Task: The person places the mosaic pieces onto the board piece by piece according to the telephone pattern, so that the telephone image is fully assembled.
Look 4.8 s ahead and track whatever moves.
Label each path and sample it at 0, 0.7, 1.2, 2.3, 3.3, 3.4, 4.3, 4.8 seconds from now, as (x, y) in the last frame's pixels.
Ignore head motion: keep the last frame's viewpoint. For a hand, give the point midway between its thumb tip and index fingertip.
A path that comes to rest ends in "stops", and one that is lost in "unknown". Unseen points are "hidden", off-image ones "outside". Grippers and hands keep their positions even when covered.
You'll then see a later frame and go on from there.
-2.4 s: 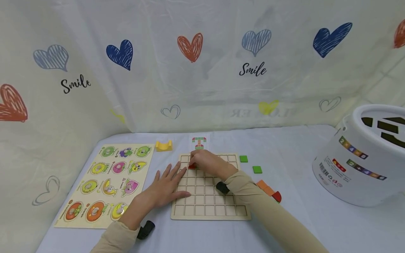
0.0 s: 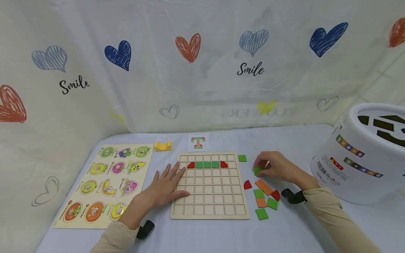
green square tile: (258, 171) (229, 168) (225, 171) stops
right hand: (262, 173) (234, 169) (229, 171) (229, 173) (244, 162) (245, 162) (252, 162) (253, 162)

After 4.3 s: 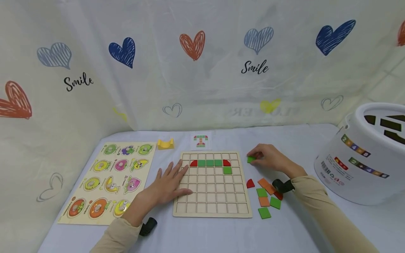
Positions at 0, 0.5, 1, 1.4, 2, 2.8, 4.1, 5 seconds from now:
green square tile: (251, 160) (252, 159) (253, 160) (246, 158) (207, 167) (193, 171) stops
right hand: (255, 161) (256, 161) (257, 162) (250, 160) (211, 168) (197, 171) (199, 172) (249, 187)

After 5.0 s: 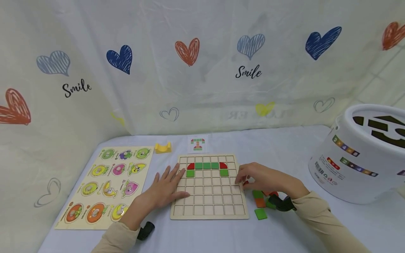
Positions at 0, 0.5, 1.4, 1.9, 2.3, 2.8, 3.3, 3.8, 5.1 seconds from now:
orange square tile: (260, 184) (260, 184) (261, 179) (261, 180) (261, 179) (261, 180) (253, 173) (218, 170) (207, 173)
right hand: (244, 188) (260, 193) (263, 183) (266, 183) (265, 183) (265, 183) (256, 176) (223, 172) (211, 173)

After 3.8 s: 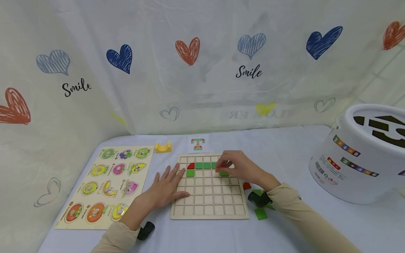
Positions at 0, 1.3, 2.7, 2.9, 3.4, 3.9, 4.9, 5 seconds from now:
orange square tile: (218, 170) (207, 173) stops
right hand: (224, 172) (211, 173) (234, 178) (249, 183) (271, 195) (270, 195) (271, 192) (271, 192)

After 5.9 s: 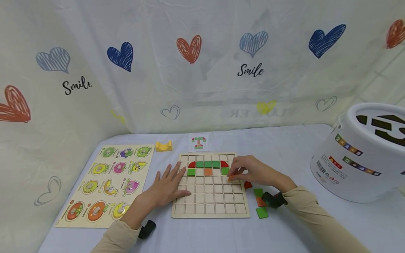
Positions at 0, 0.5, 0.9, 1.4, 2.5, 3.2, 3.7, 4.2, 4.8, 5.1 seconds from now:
orange square tile: (230, 179) (210, 178) (208, 179) stops
green square tile: (258, 193) (258, 193) (258, 193) (258, 193) (258, 193) (258, 193) (263, 193) (268, 191) (268, 188) (268, 187)
right hand: (236, 181) (214, 179) (211, 179) (212, 180) (214, 182) (246, 191) (262, 205) (262, 203) (262, 198) (263, 199)

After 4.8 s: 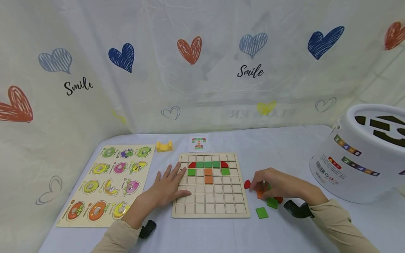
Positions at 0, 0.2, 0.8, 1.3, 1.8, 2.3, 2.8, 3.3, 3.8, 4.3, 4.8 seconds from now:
orange square tile: (261, 195) (261, 194) (260, 191) (234, 183) (213, 186) (209, 187) stops
right hand: (261, 198) (263, 199) (261, 195) (238, 186) (217, 186) (213, 186) (212, 189) (212, 189) (214, 188) (238, 183) (251, 189)

